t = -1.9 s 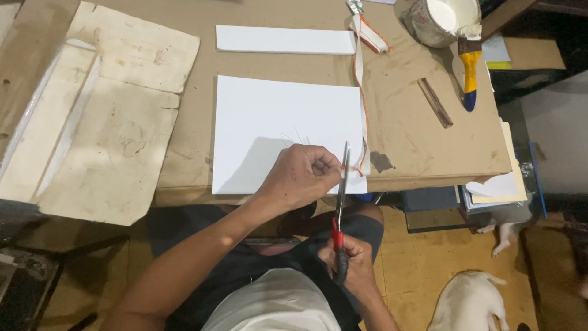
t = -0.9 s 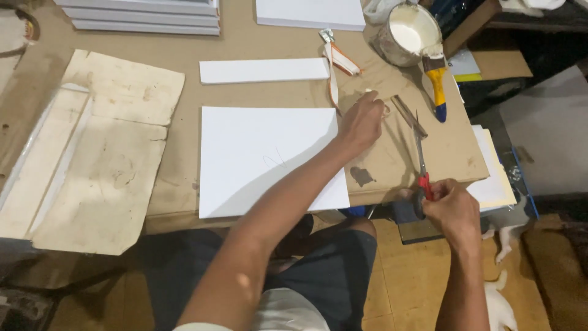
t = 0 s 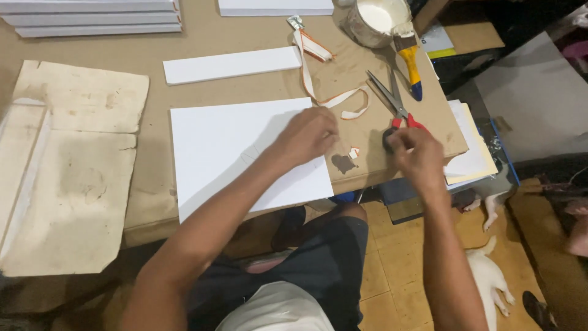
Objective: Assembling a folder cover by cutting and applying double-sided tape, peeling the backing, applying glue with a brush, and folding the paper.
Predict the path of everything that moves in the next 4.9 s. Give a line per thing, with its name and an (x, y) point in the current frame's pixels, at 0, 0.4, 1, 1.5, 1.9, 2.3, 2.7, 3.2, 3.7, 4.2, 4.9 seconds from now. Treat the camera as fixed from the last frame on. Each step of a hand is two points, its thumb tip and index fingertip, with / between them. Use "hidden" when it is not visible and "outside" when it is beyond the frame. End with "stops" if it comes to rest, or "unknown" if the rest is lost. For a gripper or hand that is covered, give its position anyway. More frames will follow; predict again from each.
white ribbon with orange edge: (313, 94) (313, 94) (313, 94) (313, 94) (313, 94) (313, 94) (317, 65) (312, 69) (322, 85) stops
white paper block with pencil mark: (248, 154) (252, 158) (253, 163) (249, 161) (244, 170) (240, 176) (242, 163) stops
single white paper strip: hidden hidden hidden hidden hidden hidden hidden hidden (243, 66) (399, 25) (268, 181)
left hand: (334, 137)/(337, 136) (242, 182)/(239, 153) (227, 242)/(214, 199) (220, 238)/(192, 203) (203, 241)/(188, 216) (215, 253)/(190, 217) (201, 100)/(201, 72) (224, 83)/(217, 68) (231, 21)/(228, 31) (243, 78)/(236, 81) (190, 193)/(175, 172)
right hand: (390, 140)/(391, 136) (365, 149)/(359, 146) (270, 208)/(298, 173) (319, 207)/(326, 185) (305, 218)/(314, 198) (323, 186)/(320, 176) (335, 83)/(328, 86) (316, 82)/(317, 72) (263, 56)/(269, 46) (400, 25)/(397, 44) (298, 174)/(318, 177)

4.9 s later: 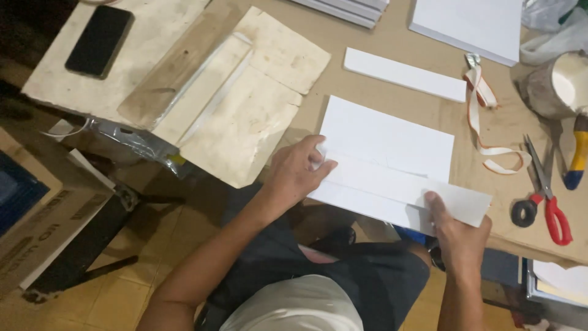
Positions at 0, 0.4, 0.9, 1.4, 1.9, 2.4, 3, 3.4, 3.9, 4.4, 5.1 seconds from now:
single white paper strip: (400, 186) (393, 186) (390, 186) (379, 185) (382, 181) (379, 181) (378, 180) (386, 176) (375, 177) (374, 177) (369, 170)
left hand: (335, 162)/(323, 139) (322, 168)/(315, 155) (318, 167)/(316, 155) (320, 169)/(316, 156) (316, 169)/(313, 154) (315, 169)/(312, 155) (315, 168)/(312, 155) (317, 167)/(314, 153) (338, 165)/(337, 139) (414, 197)/(408, 180) (411, 187)/(420, 171)
right hand: (430, 194)/(441, 205) (422, 192)/(432, 204) (416, 191)/(436, 192) (460, 200)/(468, 193) (366, 212)/(367, 199) (455, 204)/(463, 198) (454, 201)/(463, 193) (346, 194)/(350, 182) (436, 199)/(440, 191) (449, 206)/(462, 207) outside

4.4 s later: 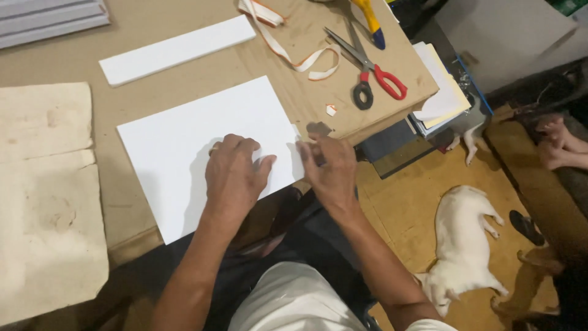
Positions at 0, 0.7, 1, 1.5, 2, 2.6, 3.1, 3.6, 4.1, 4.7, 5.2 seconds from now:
scissors with red and black handles: (368, 64) (368, 64) (369, 65) (386, 91) (362, 195) (329, 201) (328, 200) (326, 201) (325, 208) (380, 80) hidden
single white paper strip: (225, 170) (222, 163) (229, 164) (228, 166) (257, 161) (260, 190) (258, 190) (261, 192) (257, 197) (222, 289) (163, 291)
left hand: (271, 158)/(256, 148) (267, 148)/(265, 127) (277, 146)/(270, 123) (271, 139)/(273, 134) (294, 146)/(293, 145) (304, 175)/(302, 177) (307, 175)/(303, 180) (305, 178)/(304, 180) (305, 184)/(303, 184) (237, 284)/(241, 265) (150, 289)/(153, 267)
right hand: (299, 145)/(307, 139) (420, 89)/(421, 71) (368, 96)/(377, 81) (381, 132)/(397, 109) (355, 233)/(346, 226) (334, 248)/(323, 237) (329, 244)/(322, 236) (326, 244)/(320, 239) (324, 249)/(321, 246) (397, 109)/(401, 102) (303, 169)/(276, 141)

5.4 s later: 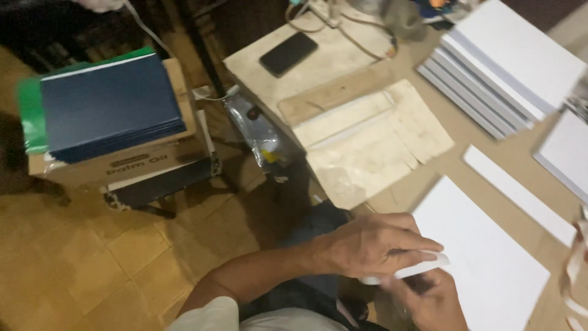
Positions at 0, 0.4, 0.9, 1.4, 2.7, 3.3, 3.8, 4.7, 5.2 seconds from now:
single white paper strip: (409, 268) (367, 153) (354, 124) (344, 129) (344, 129) (342, 129) (341, 131) (343, 124) (343, 120)
left hand: (423, 257)/(437, 245) (295, 174)/(300, 165) (299, 137)/(300, 149) (299, 142)/(300, 148) (295, 144)/(292, 157) (295, 147)/(294, 158) (295, 146)/(292, 154) (298, 143)/(298, 150) (287, 146)/(283, 148)
right hand: (389, 279)/(401, 287) (382, 141)/(386, 148) (367, 112)/(388, 121) (380, 104)/(387, 104) (380, 103)/(387, 101) (380, 103)/(388, 101) (381, 105)/(391, 104) (398, 106)/(403, 105) unknown

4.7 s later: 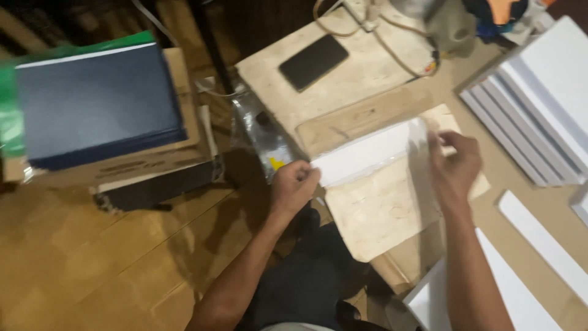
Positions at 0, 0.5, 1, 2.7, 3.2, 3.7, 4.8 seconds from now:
left hand: (316, 172)/(314, 178) (305, 180)/(299, 180) (403, 284)/(408, 285) unknown

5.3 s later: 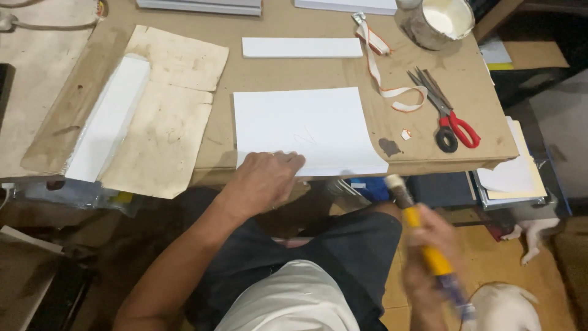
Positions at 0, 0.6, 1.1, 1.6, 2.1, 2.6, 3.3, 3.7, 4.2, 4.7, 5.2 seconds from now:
brush with yellow and blue handle: (422, 234) (350, 219) (334, 226) (416, 208) (416, 220) (351, 216) (321, 226) (361, 225) (274, 248) (311, 227) (345, 223)
left hand: (288, 172)/(290, 172) (292, 176)/(290, 170) (292, 176)/(298, 165) (289, 182)/(301, 167) (250, 183)/(259, 162) (254, 184)/(267, 166) (251, 181)/(265, 170) (252, 185)/(266, 174) (262, 191)/(266, 173) (260, 182)/(269, 172) (262, 183)/(269, 173)
right hand: (414, 237)/(415, 221) (332, 227)/(338, 219) (317, 242)/(318, 232) (406, 207)/(401, 209) (415, 225)/(418, 219) (341, 223)/(339, 217) (315, 231)/(309, 228) (355, 231)/(349, 227) (264, 265)/(261, 251) (299, 235)/(298, 230) (338, 228)/(334, 224)

